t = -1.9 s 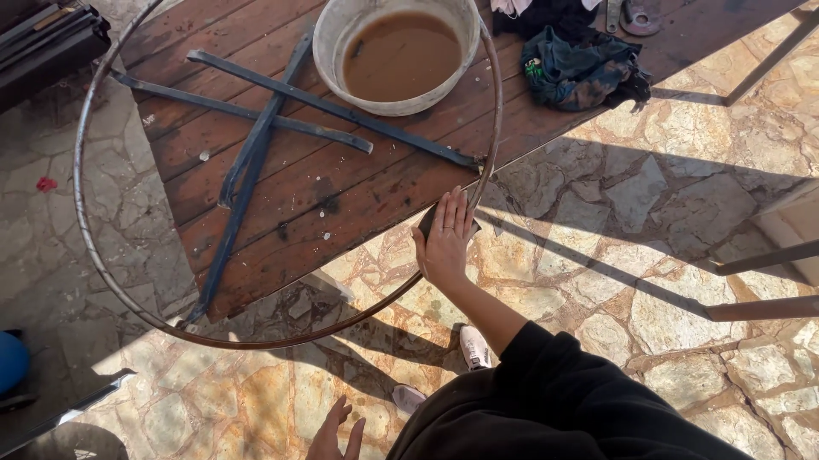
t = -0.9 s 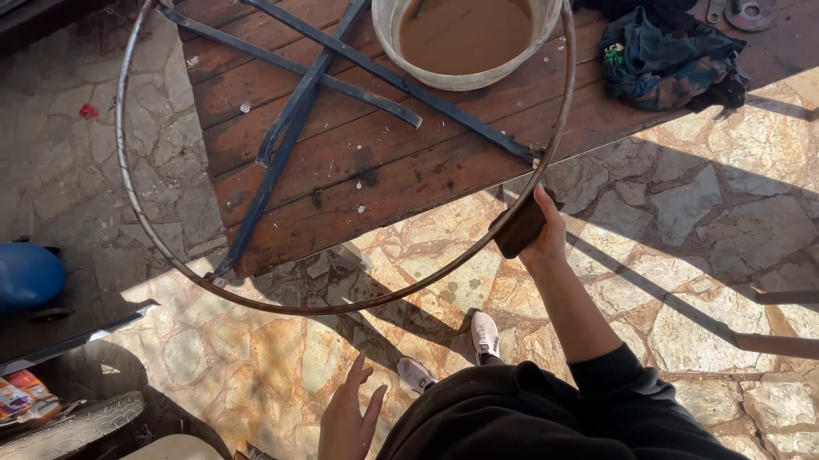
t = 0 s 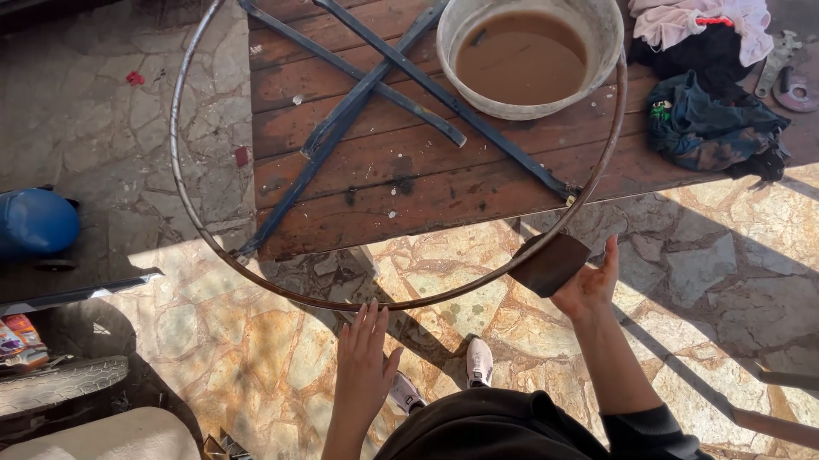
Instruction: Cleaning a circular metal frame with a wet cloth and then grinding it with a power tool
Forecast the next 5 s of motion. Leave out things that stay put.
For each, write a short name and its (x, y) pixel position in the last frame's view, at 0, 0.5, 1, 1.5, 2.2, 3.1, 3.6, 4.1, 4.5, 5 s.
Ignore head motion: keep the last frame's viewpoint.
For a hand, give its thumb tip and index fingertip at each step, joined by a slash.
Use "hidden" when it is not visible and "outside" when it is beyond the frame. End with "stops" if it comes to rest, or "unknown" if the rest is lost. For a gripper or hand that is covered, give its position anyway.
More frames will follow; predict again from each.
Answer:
dark brown sandpaper sheet: (549, 263) (507, 266) (529, 264) (494, 282) (487, 288) (491, 280) (472, 287) (503, 281) (452, 287) (446, 292)
left hand: (400, 347)/(388, 309) (402, 358)/(389, 322) (378, 375)/(362, 342) (354, 383)/(342, 350) (331, 399)/(322, 369) (297, 403)/(284, 371) (301, 394)/(291, 361) (304, 400)/(296, 369) (305, 410)/(298, 382) (299, 416)/(295, 389)
right hand: (609, 230)/(547, 230) (572, 236)/(514, 237) (582, 236)/(524, 234) (555, 254)/(499, 252) (546, 266)/(497, 263) (542, 264)/(502, 260) (532, 277)/(481, 265) (545, 282)/(503, 260) (495, 281)/(460, 272) (497, 286)/(463, 273)

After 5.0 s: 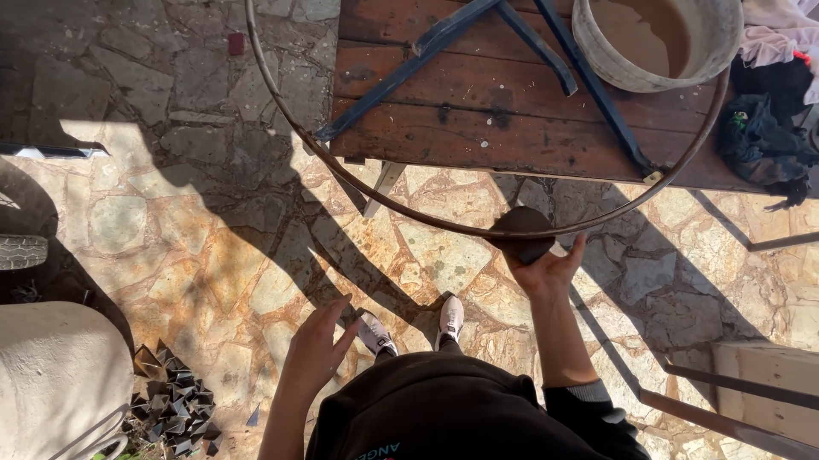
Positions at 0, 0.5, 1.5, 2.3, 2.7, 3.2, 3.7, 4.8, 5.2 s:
dark brown sandpaper sheet: (522, 235) (519, 234) (573, 229) (486, 238) (401, 213) (408, 214) (375, 215) (360, 195) (341, 191)
left hand: (355, 326)/(348, 299) (309, 346)/(301, 320) (311, 270)/(303, 243) (297, 148)/(301, 97) (274, 159)/(294, 100) (273, 170)/(297, 107) stops
right hand: (591, 237)/(539, 222) (563, 234)/(521, 216) (618, 231)/(589, 214) (526, 252)/(495, 228) (447, 240)/(422, 213) (441, 241)/(417, 213) (419, 242)/(385, 217) (403, 223)/(379, 196) (391, 216)/(365, 192)

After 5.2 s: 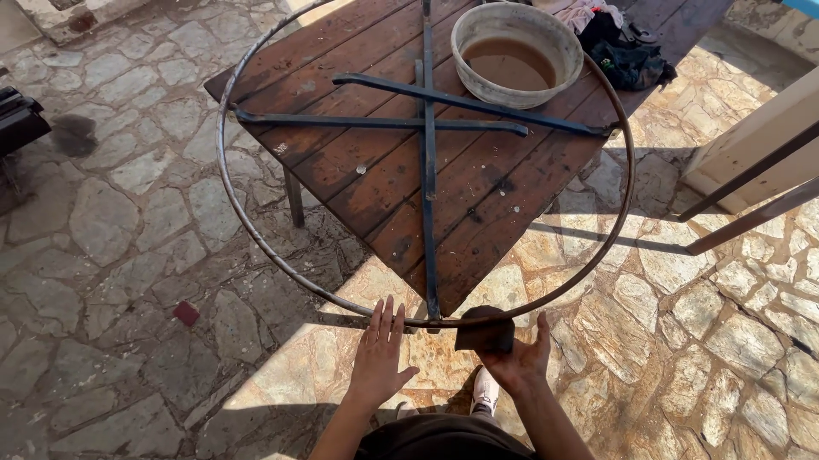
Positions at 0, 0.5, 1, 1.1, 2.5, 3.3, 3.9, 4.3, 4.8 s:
dark brown sandpaper sheet: (485, 330) (480, 319) (478, 334) (472, 329) (499, 322) (544, 303) (540, 304) (583, 283) (539, 311)
left hand: (419, 368)/(401, 307) (421, 370)/(403, 308) (415, 375)/(402, 307) (414, 375)/(402, 307) (419, 374)/(402, 309) (424, 375)/(397, 308) (428, 369)/(393, 307) (432, 366)/(394, 307) (442, 359)/(395, 304)
right hand: (547, 310)/(496, 313) (533, 305)/(490, 308) (534, 314)/(488, 318) (530, 311)/(486, 314) (562, 308)/(515, 311) (601, 294)/(552, 295) (602, 282)/(554, 288) (637, 271)/(585, 276) (604, 279)/(554, 292)

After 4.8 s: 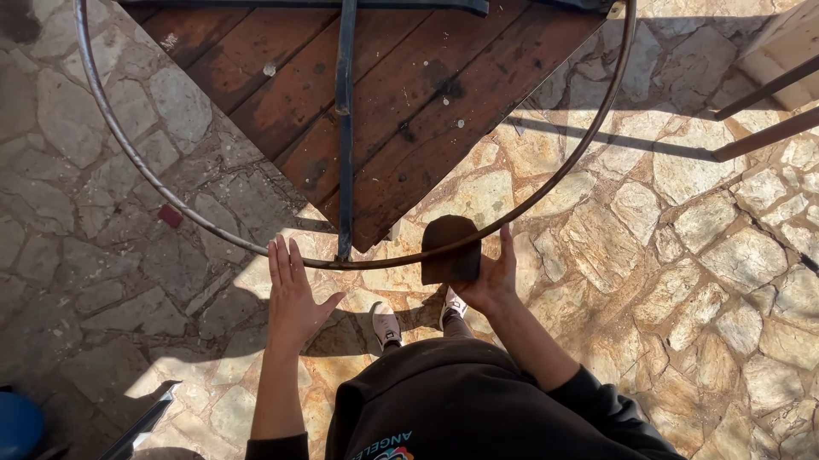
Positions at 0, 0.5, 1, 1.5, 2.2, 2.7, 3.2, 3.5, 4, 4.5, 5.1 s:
dark brown sandpaper sheet: (450, 250) (550, 190) (536, 197) (594, 145) (598, 194) (527, 199) (492, 224) (543, 175) (567, 162) (608, 82) (604, 61)
left hand: (347, 294)/(293, 238) (346, 288)/(291, 241) (353, 278)/(294, 237) (354, 275)/(292, 237) (355, 272)/(292, 237) (351, 278)/(290, 239) (344, 276)/(285, 239) (365, 276)/(316, 237) (519, 231)/(486, 194) (516, 246)/(484, 209) (524, 262)/(485, 222)
right hand: (529, 219)/(473, 230) (620, 169)/(557, 174) (605, 148)/(548, 175) (656, 119)/(593, 137) (630, 159)/(602, 176) (505, 227)/(503, 194) (485, 246)/(475, 214) (534, 199)/(523, 169) (570, 191)/(546, 148) (580, 123)/(593, 64) (613, 55)/(613, 47)

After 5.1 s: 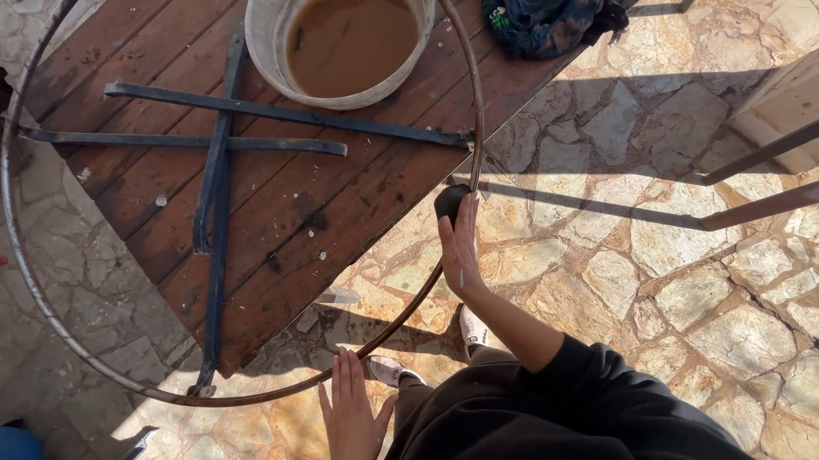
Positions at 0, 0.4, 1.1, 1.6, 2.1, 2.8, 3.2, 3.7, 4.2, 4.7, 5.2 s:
dark brown sandpaper sheet: (453, 207) (474, 188) (470, 207) (493, 219) (458, 230) (448, 259) (441, 289) (459, 259) (424, 323) (423, 303) (412, 347)
left hand: (395, 392)/(351, 352) (400, 393)/(351, 355) (409, 386)/(363, 352) (408, 383)/(363, 349) (408, 381)/(362, 347) (411, 380)/(369, 347) (371, 394)/(323, 368) (374, 398)/(325, 367) (349, 403)/(310, 368) (340, 438)/(329, 415) (382, 329)/(401, 340)
right hand: (449, 210)/(473, 186) (522, 150)/(467, 169) (510, 161)/(466, 186) (524, 170)/(495, 190) (490, 186)/(458, 210) (479, 212)/(447, 241) (471, 233)/(441, 262) (488, 226)/(453, 244) (456, 278)/(423, 295) (450, 284)/(414, 286) (430, 308)/(403, 346)

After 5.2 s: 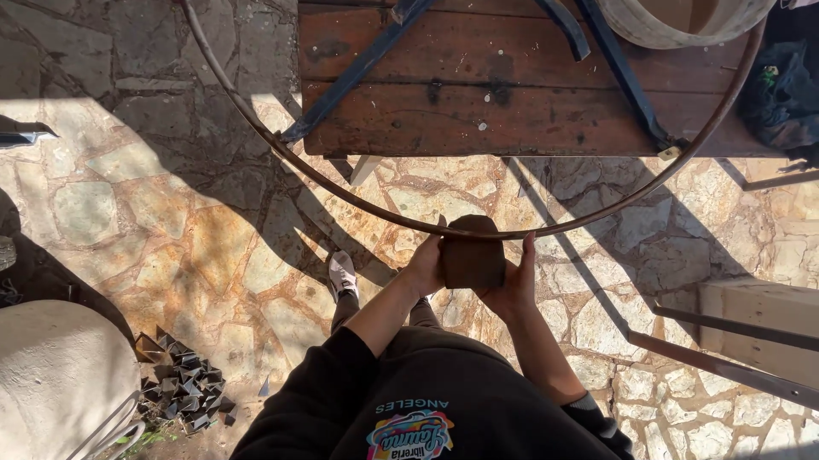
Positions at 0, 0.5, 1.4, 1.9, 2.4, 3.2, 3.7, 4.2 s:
dark brown sandpaper sheet: (472, 253) (427, 227) (398, 204) (409, 207) (394, 202) (368, 196) (344, 201) (324, 174)
left hand: (443, 220)/(453, 241) (360, 220)/(430, 207) (319, 213)/(391, 183) (339, 204)/(409, 188) (307, 209)/(385, 182) (298, 209)/(373, 181) (260, 213)/(330, 174) (256, 196)/(321, 155)
right hand: (538, 235)/(478, 247) (676, 255)/(596, 246) (546, 172)/(574, 141) (544, 172)/(574, 140) stops

